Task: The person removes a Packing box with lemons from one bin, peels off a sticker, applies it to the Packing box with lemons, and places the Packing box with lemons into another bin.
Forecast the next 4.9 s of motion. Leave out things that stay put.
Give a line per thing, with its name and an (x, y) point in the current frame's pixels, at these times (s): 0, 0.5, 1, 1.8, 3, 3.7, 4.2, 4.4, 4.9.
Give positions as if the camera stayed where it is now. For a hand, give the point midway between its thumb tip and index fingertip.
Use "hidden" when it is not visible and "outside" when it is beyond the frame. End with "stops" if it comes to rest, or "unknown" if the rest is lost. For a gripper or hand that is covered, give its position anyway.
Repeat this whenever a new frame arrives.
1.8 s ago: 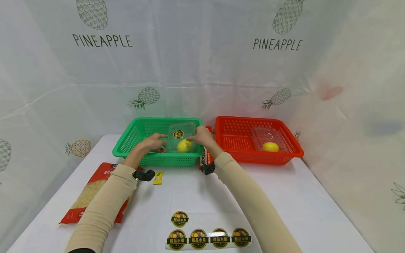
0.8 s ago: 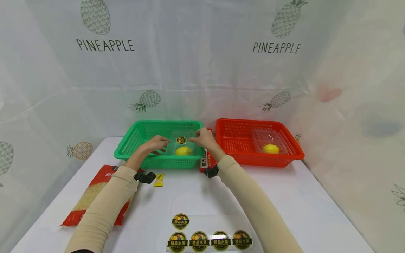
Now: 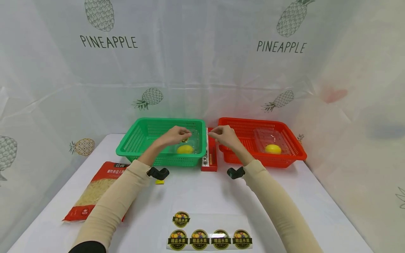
clear plastic box with lemon: (271, 143) (271, 143) (271, 143) (271, 142) (253, 143) (254, 142) (256, 139) (256, 137) (257, 135)
left hand: (191, 135) (217, 136) (239, 144) (255, 150) (252, 150) (251, 148) (250, 141) (250, 137) (248, 131)
right hand: (211, 134) (231, 137) (258, 139) (285, 141) (271, 145) (269, 150) (270, 146) (271, 144) (271, 140)

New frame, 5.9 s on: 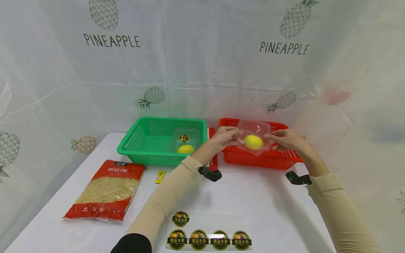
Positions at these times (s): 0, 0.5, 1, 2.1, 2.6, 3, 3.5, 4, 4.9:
clear plastic box with lemon: (254, 137) (253, 141) (247, 150) (234, 166) (228, 175) (222, 181) (217, 183) (212, 183) (213, 182)
left hand: (245, 132) (239, 134) (231, 143) (215, 152) (205, 159) (198, 167) (193, 169) stops
right hand: (271, 136) (273, 131) (267, 139) (255, 156) (250, 162) (244, 170) (239, 176) (236, 177) (235, 176)

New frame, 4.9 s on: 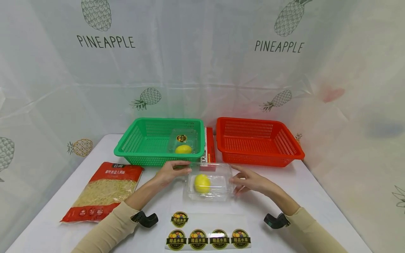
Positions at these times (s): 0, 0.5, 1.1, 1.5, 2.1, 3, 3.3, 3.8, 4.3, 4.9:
left hand: (190, 169) (191, 170) (186, 172) (179, 183) (179, 213) (180, 221) (180, 221) (181, 219) (182, 217) (183, 212)
right hand: (232, 175) (233, 175) (227, 179) (211, 196) (189, 224) (184, 227) (184, 228) (185, 228) (186, 224) (189, 226)

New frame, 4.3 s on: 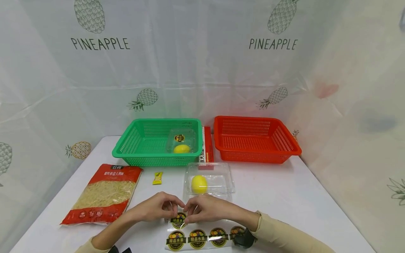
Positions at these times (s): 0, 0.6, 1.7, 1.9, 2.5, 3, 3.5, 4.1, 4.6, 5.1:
round black and gold sticker: (179, 220) (180, 215) (195, 188) (197, 183) (203, 174) (205, 172) (209, 171) stops
left hand: (181, 216) (182, 211) (192, 188) (193, 185) (197, 178) (201, 172) (205, 172) stops
right hand: (185, 222) (188, 224) (202, 194) (204, 189) (211, 177) (211, 174) (215, 172) stops

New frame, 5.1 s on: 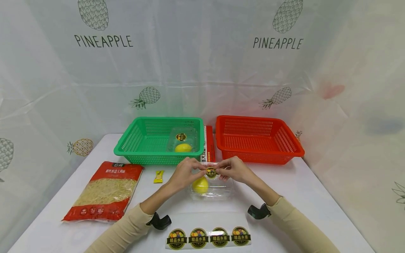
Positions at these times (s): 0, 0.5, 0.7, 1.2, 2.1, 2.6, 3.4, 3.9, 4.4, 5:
left hand: (207, 174) (206, 173) (206, 173) (204, 169) (204, 168) (210, 166) (210, 171) (212, 169) (211, 174) (211, 170)

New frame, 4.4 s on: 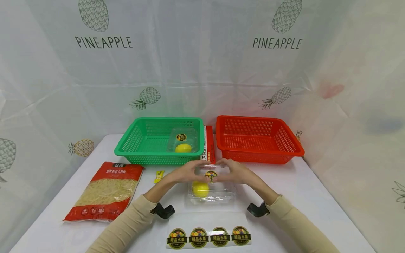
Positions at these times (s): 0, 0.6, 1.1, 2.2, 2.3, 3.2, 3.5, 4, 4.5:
clear plastic box with lemon: (211, 185) (212, 183) (212, 183) (208, 185) (208, 185) (211, 186) (212, 183) (212, 173) (206, 160)
round black and gold sticker: (211, 176) (212, 176) (212, 176) (211, 176) (211, 177) (211, 177) (212, 175) (211, 165) (204, 152)
left hand: (211, 174) (211, 170) (213, 173) (203, 169) (201, 168) (193, 170) (194, 168) (191, 161) (184, 151)
right hand: (216, 174) (214, 172) (217, 173) (226, 175) (228, 176) (236, 191) (237, 186) (238, 174) (232, 156)

